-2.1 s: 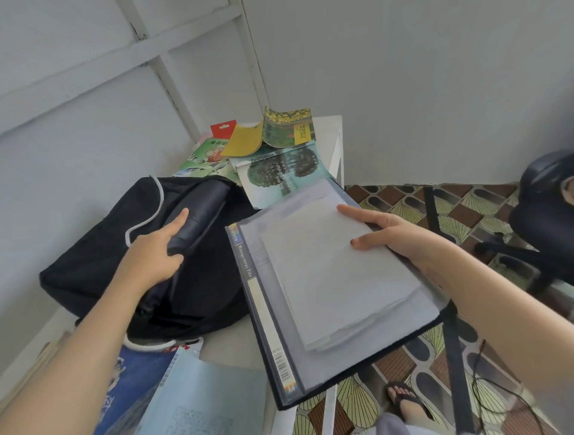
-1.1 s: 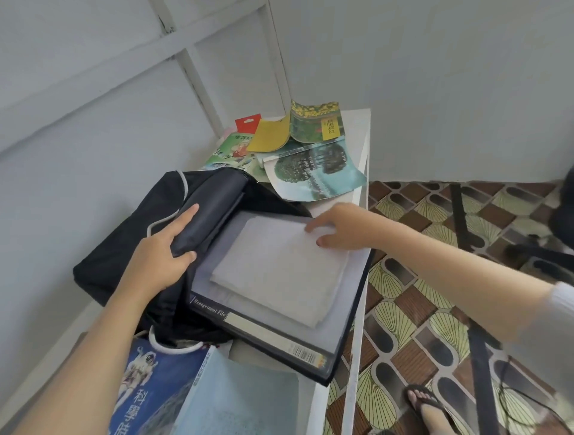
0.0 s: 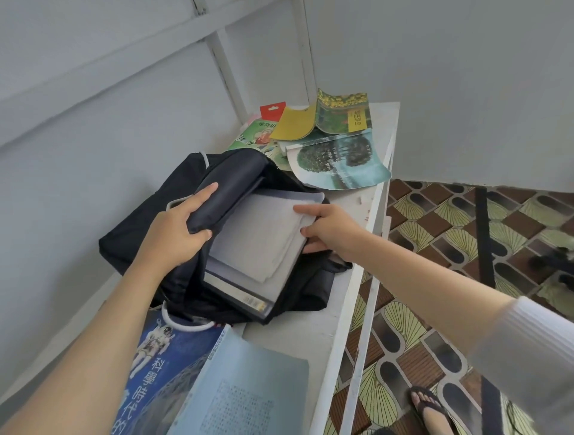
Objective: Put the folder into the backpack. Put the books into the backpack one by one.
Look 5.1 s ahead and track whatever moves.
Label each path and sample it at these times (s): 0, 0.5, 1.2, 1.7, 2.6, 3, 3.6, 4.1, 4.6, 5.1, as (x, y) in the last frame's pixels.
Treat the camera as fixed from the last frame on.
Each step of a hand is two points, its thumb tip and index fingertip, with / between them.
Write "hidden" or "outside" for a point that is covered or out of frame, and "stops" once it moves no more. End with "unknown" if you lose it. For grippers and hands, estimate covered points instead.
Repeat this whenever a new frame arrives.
clear document folder with black edge: (256, 244) (242, 234) (260, 252) stops
black backpack: (215, 238) (217, 238) (218, 256) (218, 256) (218, 256) (218, 256) (218, 256) (223, 248) (224, 247) (225, 241)
blue astronaut book with pale blue back: (213, 378) (213, 378) (213, 378) (197, 433) (129, 330) (204, 286) (323, 201) (348, 207) (350, 215) (341, 229)
left hand: (210, 229)/(215, 179) (209, 228)/(215, 178) (148, 268)/(152, 243) outside (10, 406)/outside (151, 338)/(151, 287) (273, 276)/(230, 226) (253, 262)/(254, 229) (205, 234)/(201, 198) (237, 243)/(233, 202)
right hand: (303, 233)/(292, 210) (271, 224)/(272, 204) (223, 314)/(209, 322) (214, 374)/(202, 375) (192, 271)/(164, 265) (253, 259)/(223, 237) (364, 206)/(360, 169) (391, 215)/(389, 177) (392, 222)/(390, 185) (380, 232)/(376, 197)

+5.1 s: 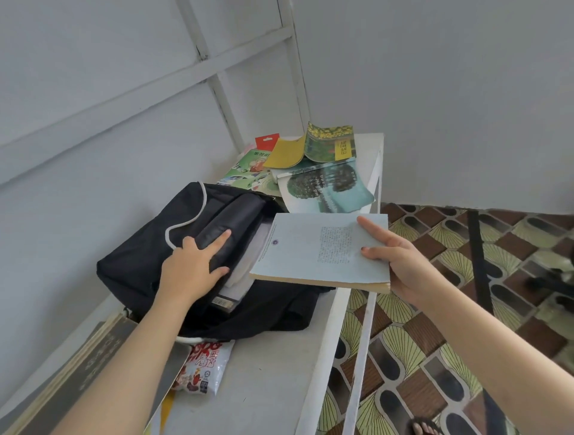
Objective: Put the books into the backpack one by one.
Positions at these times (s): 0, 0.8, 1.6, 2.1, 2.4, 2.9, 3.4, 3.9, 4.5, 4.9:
black backpack: (215, 260) (234, 244) (233, 245) (229, 246) (225, 253) stops
blue astronaut book with pale blue back: (323, 249) (242, 240) (232, 226) (216, 224) (222, 226) hidden hidden hidden hidden hidden
gray book: (94, 377) (94, 377) (94, 377) (94, 377) (94, 377) (94, 377) (93, 416) outside (152, 272) (272, 259)
left hand: (229, 263)/(225, 225) (201, 221)/(210, 189) (197, 219)/(206, 186) (196, 218)/(204, 186) (200, 230)/(206, 194) (140, 295)/(140, 273) outside outside (69, 287)/(60, 274) (180, 250)/(185, 233)
right hand: (358, 252)/(354, 220) (269, 256)/(253, 227) (238, 272)/(237, 247) (211, 259)/(212, 241) (215, 267)/(217, 248) (160, 336)/(154, 342) (97, 344)/(93, 332) (87, 308)/(67, 310) (201, 234)/(178, 214) (303, 227)/(288, 204)

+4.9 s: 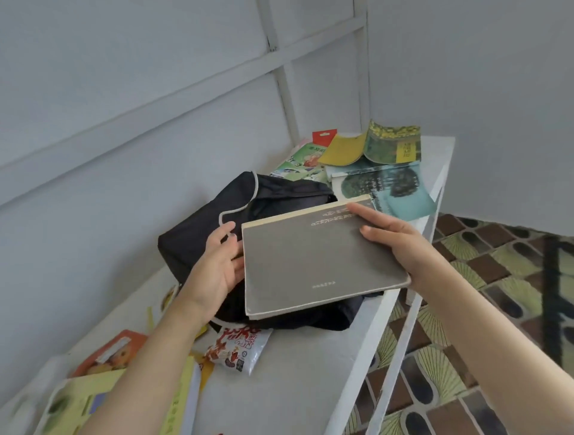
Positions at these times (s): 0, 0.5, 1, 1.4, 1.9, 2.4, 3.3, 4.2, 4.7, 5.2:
black backpack: (242, 233) (258, 246) (260, 246) (259, 246) (275, 249) stops
gray book: (321, 258) (376, 255) (351, 253) (334, 250) (306, 233) (279, 232) (265, 228) (264, 232) hidden hidden
left hand: (236, 236)/(242, 220) (272, 266)/(281, 250) (251, 231)/(262, 216) (252, 242)/(257, 209) (233, 220)/(246, 190) (239, 213)/(251, 188) (233, 209)/(241, 181) (235, 212)/(241, 183) (205, 267)/(205, 236) outside
right hand: (358, 231)/(346, 205) (420, 236)/(414, 212) (397, 234)/(389, 211) (374, 230)/(365, 209) (348, 214)/(338, 199) (307, 241)/(302, 218) (283, 225)/(287, 214) (258, 242)/(279, 212) (247, 314)/(258, 309) outside/(131, 423)

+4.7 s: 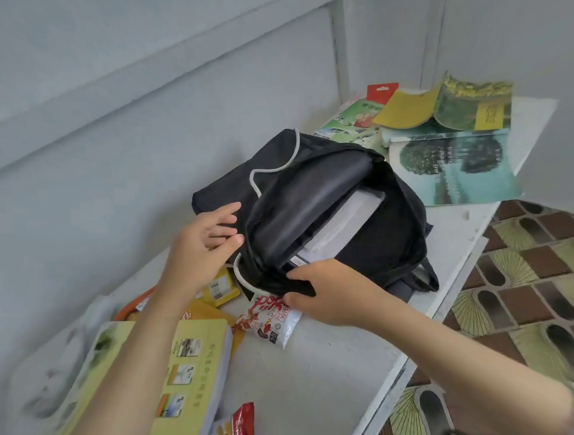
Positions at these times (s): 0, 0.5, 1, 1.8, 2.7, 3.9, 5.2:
black backpack: (316, 215) (316, 215) (316, 215) (316, 215) (316, 215) (300, 222) (306, 229)
thick green and white book with yellow back: (161, 381) (161, 381) (142, 431) (155, 353) (243, 277) (428, 194) (374, 212)
left hand: (242, 235)/(244, 202) (79, 408)/(81, 417) outside (67, 376)/(5, 332) (169, 257)/(166, 245) (312, 224)/(331, 210) (294, 165)/(322, 135)
right hand: (284, 291)/(294, 285) (198, 430)/(165, 385) outside (177, 305)/(147, 283) (289, 228)/(273, 190) (495, 200)/(499, 157) (434, 197)/(422, 163)

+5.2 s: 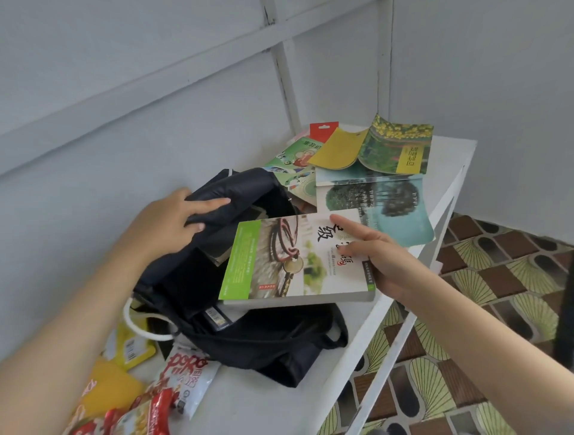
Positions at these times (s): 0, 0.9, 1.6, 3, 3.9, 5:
black backpack: (238, 274) (237, 274) (236, 272) (215, 257) stops
thick green and white book with yellow back: (298, 258) (227, 235) (222, 232) hidden hidden hidden
book with yellow tulip cover: (370, 148) (370, 148) (370, 148) (370, 148) (377, 146) (369, 97)
left hand: (205, 218)/(229, 190) (197, 221)/(219, 188) (198, 225)/(217, 191) (310, 175)/(314, 177) (376, 160)/(380, 149) (324, 112)/(348, 89)
right hand: (336, 252)/(325, 217) (231, 240)/(259, 207) (218, 251)/(231, 218) (382, 145)/(375, 144) (379, 121)/(383, 121) (399, 81)/(394, 71)

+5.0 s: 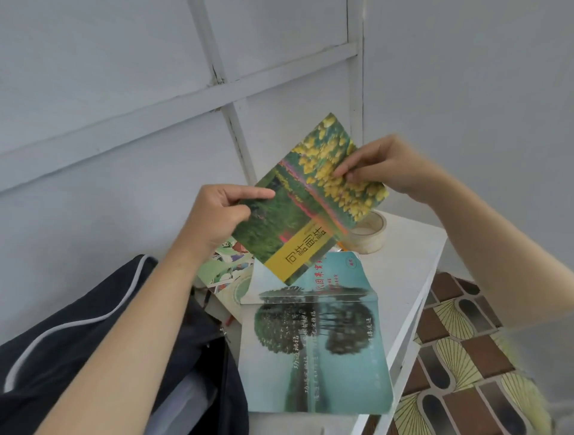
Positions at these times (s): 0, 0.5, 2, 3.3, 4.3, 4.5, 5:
black backpack: (126, 359) (126, 359) (128, 410) (139, 426) (139, 426) (136, 428) (136, 422)
book with yellow tulip cover: (307, 197) (272, 232) outside (111, 414) (68, 408) (67, 406) (82, 406)
left hand: (246, 214)/(274, 192) (213, 252)/(228, 233) (50, 386)/(81, 331) (47, 382)/(51, 338) (39, 389)/(35, 347) (33, 393)/(36, 346) (55, 389)/(57, 335)
right hand: (344, 179)/(334, 172) (332, 219)/(314, 205) outside/(264, 403) (169, 414)/(171, 363) outside/(62, 412) outside/(67, 398) outside/(101, 407)

